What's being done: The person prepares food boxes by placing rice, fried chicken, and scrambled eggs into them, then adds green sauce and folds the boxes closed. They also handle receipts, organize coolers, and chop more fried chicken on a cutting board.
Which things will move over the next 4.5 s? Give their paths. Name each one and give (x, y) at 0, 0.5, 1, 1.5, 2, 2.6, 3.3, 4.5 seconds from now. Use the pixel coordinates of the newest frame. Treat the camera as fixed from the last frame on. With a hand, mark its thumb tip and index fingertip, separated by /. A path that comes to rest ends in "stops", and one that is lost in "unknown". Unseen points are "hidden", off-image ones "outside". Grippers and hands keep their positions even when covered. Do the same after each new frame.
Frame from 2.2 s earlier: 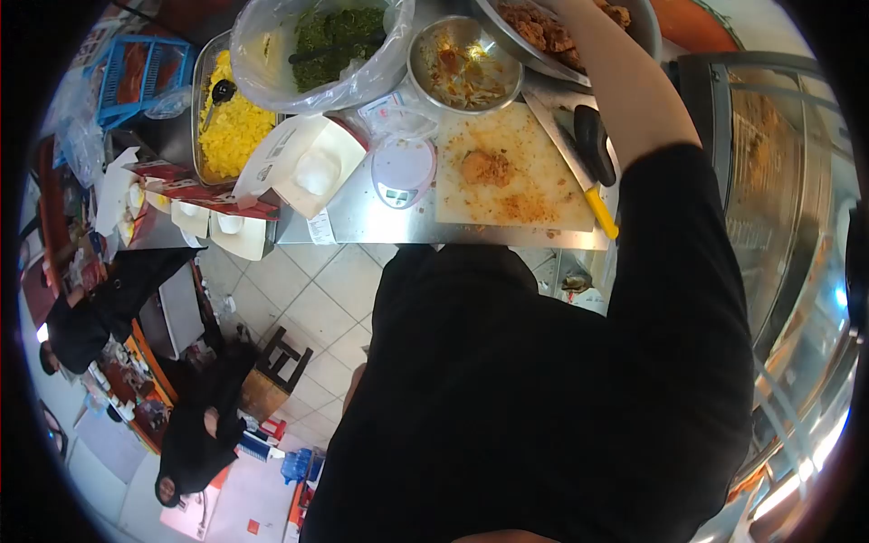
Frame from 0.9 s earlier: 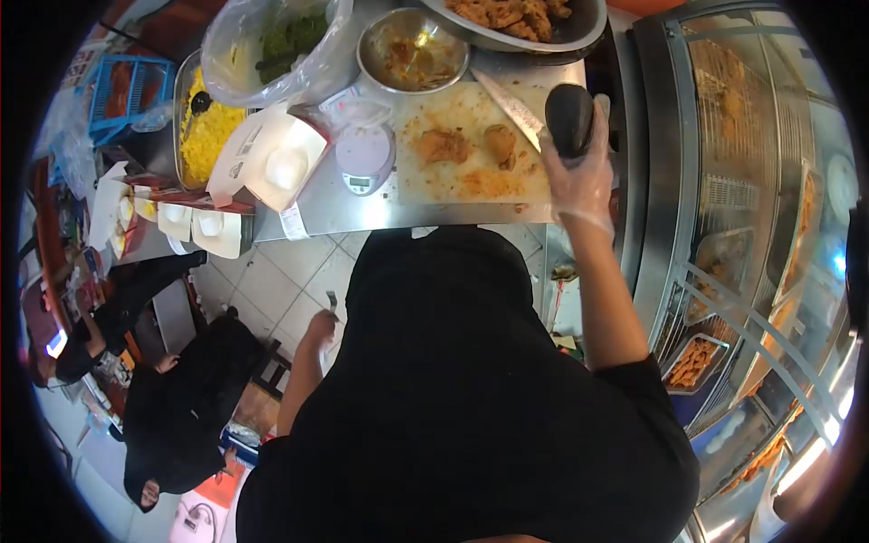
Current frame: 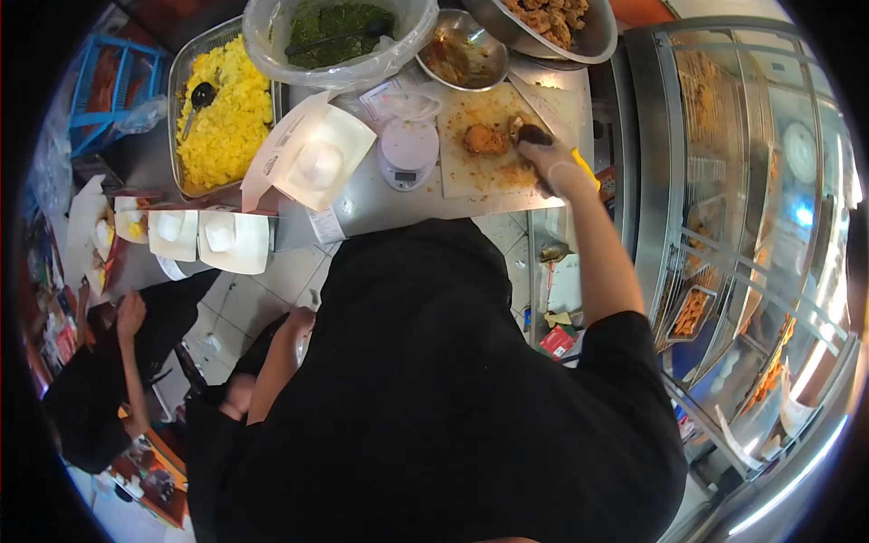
black stone pestle: (535, 137) (493, 132) (567, 111) stops
fried chicken drumstick: (520, 129) (520, 129) (520, 129) (520, 129) (539, 143) (234, 271) (262, 239) (262, 239)
fried chicken thigh piece: (485, 140) (485, 140) (485, 140) (485, 140) (485, 140) (485, 140) (478, 134) (318, 192)
paper order receipt: (307, 326) (310, 278) (309, 293) (369, 298) (390, 328) (327, 359) (284, 287) (249, 333)
left hand: (314, 314)/(315, 319) (313, 289)/(314, 286) (311, 301)/(315, 301) (373, 303)/(376, 304) (394, 332)/(396, 338) (335, 364)/(336, 364) (256, 263)/(261, 255) (241, 314)/(249, 310)
right hand: (522, 144)/(542, 132) (478, 141)/(509, 118) (562, 114)/(584, 104) (545, 138)/(556, 106) (549, 125)/(530, 119) (231, 301)/(210, 285) (471, 163)/(476, 127) (277, 201)/(248, 203)

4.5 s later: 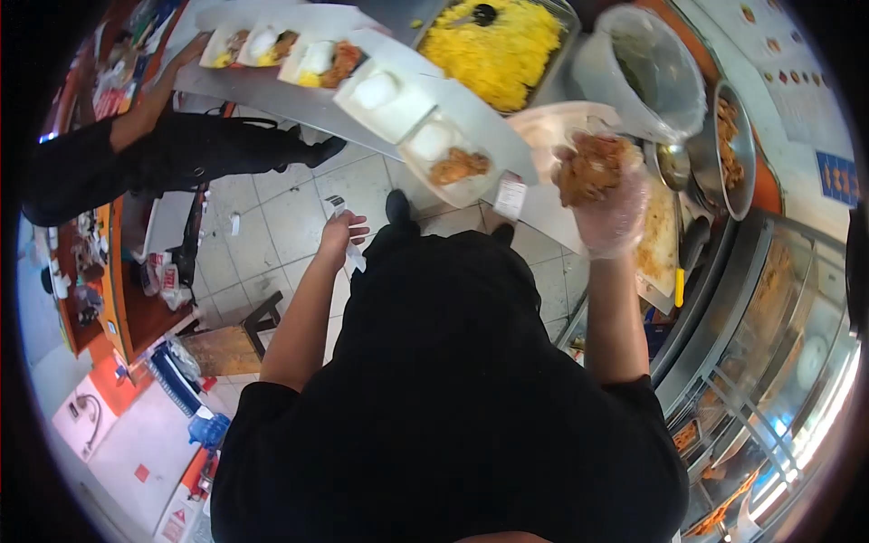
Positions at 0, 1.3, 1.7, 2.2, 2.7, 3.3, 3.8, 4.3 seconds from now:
fried chicken thigh piece: (591, 168) (394, 107) stops
paper order receipt: (345, 231) (346, 224) (344, 195) (306, 157) (321, 134) (333, 148) stops
open takeout box with rice: (384, 100) (384, 100) (384, 100) (361, 92) (371, 92) (375, 98) stops
left hand: (347, 209)/(355, 211) (357, 209)/(361, 212) (350, 188)/(356, 192) (307, 148)/(311, 149) (328, 118)/(318, 129) (290, 129)/(290, 128) (279, 219)/(278, 228) (294, 160)/(297, 162)
right hand: (640, 157)/(603, 133) (674, 197)/(663, 188) (643, 182)/(643, 175) (359, 125)/(357, 106) (359, 119)/(368, 119) (368, 126)/(375, 122) (373, 162)/(378, 155) (638, 113)/(649, 108)

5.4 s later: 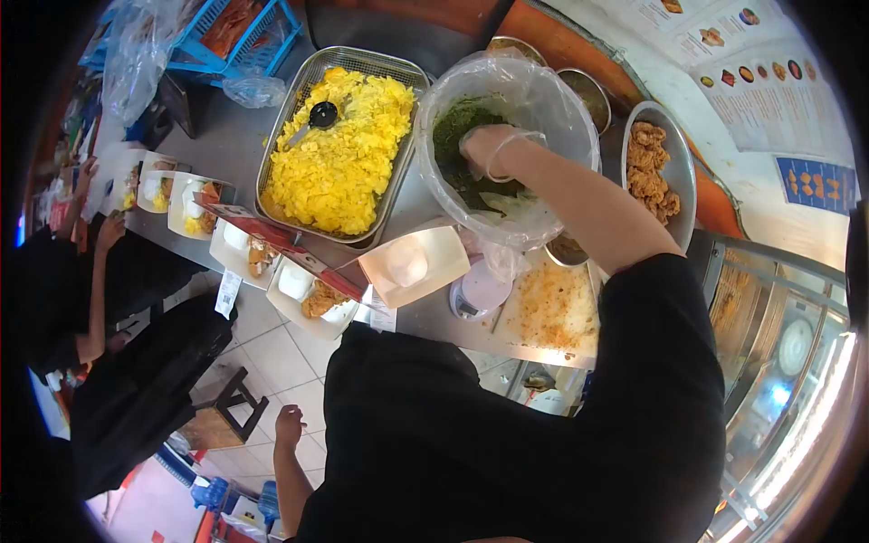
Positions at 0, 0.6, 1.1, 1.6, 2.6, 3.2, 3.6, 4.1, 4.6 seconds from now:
black serving spoon: hidden (453, 141) (491, 104) (527, 120) (330, 323) (223, 302) (336, 289) (537, 111) (483, 114)
left hand: (296, 409)/(296, 403) (297, 418)/(299, 415) (301, 417)/(302, 413) (267, 383)/(268, 380) (192, 328)/(195, 326) (205, 361)/(209, 362) (218, 357)/(218, 361) (209, 377)/(212, 376) (249, 354)/(251, 351)
right hand: (481, 161)/(481, 156) (457, 132)/(458, 130) (464, 106)/(459, 113) (564, 134)/(550, 128) (321, 316)/(330, 310) (233, 316)/(224, 300) (320, 292)/(337, 259) (520, 120)/(526, 124) (486, 102)/(487, 108)

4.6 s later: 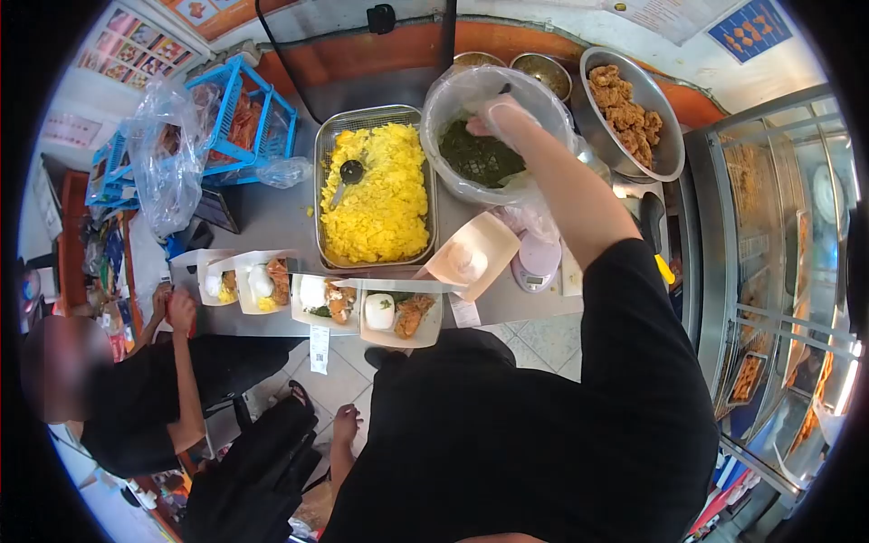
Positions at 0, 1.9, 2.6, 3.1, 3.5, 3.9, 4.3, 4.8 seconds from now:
black serving spoon: (474, 119) (536, 113) hidden hidden hidden hidden hidden hidden
left hand: (353, 404)/(354, 402) (309, 431)/(313, 431) (125, 242)/(126, 238) (239, 147)/(238, 134) (237, 141)/(238, 125) (237, 148)/(233, 134) (234, 149)/(223, 133) (237, 290)/(240, 288)
right hand: (471, 110)/(475, 114) (566, 107)/(544, 93) (617, 260)/(628, 242) (506, 415)/(520, 407) (483, 459)/(495, 453) (479, 447)/(491, 441) (509, 433)/(518, 425) (578, 390)/(580, 383)

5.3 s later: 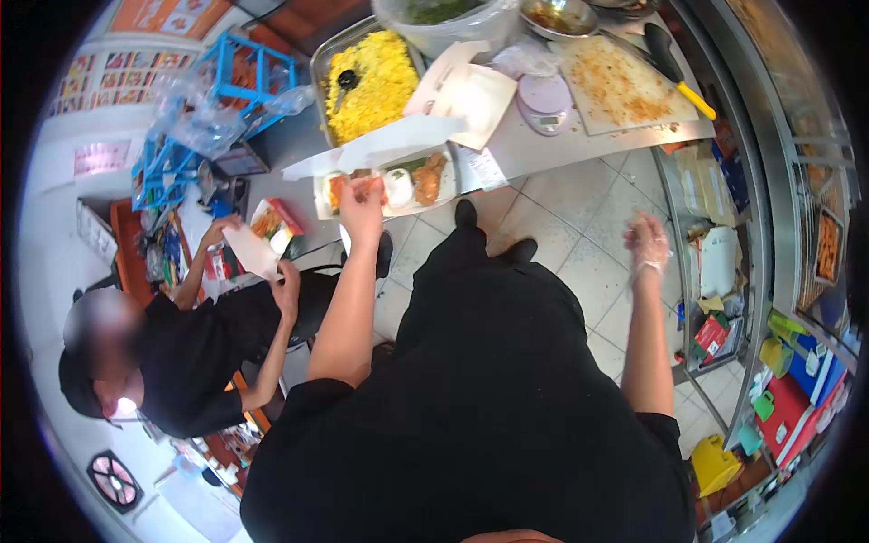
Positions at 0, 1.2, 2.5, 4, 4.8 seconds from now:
right hand: (640, 213)/(637, 211) (631, 350)/(626, 350) (662, 295)/(660, 293) (730, 320)/(727, 321) (727, 282)/(724, 278)

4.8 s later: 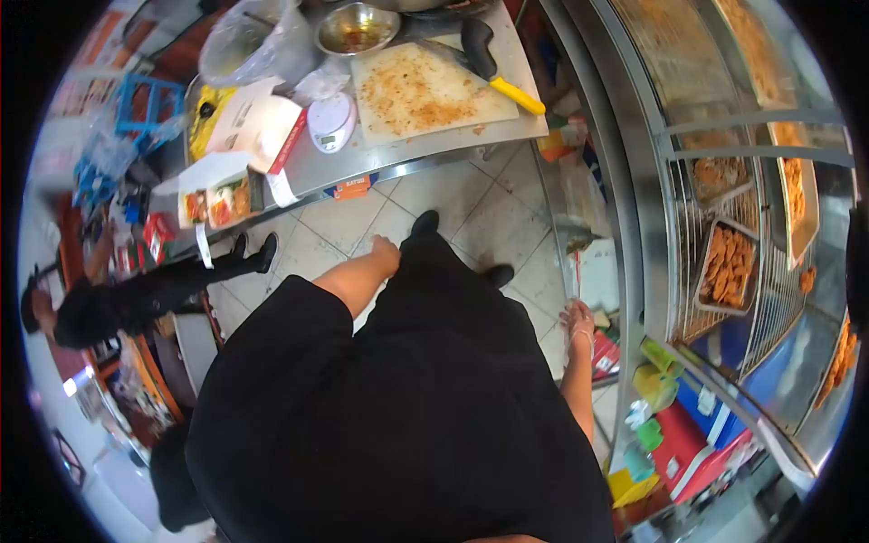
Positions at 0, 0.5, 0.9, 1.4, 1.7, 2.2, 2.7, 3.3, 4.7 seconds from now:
flat blue and orange carton: (352, 187) (352, 187) (352, 187) (352, 187) (352, 187) (352, 187) (352, 187) (352, 187) (348, 163)
left hand: (388, 270)/(389, 258) (391, 227)/(395, 220) (667, 284)/(667, 280) unknown
right hand: (574, 302)/(573, 296) (464, 384)/(464, 381) (529, 377)/(531, 373) (483, 427)/(480, 425) (512, 408)/(505, 404) (565, 384)/(559, 381) (575, 377)/(572, 377) (648, 317)/(649, 312) (419, 335)/(431, 330)

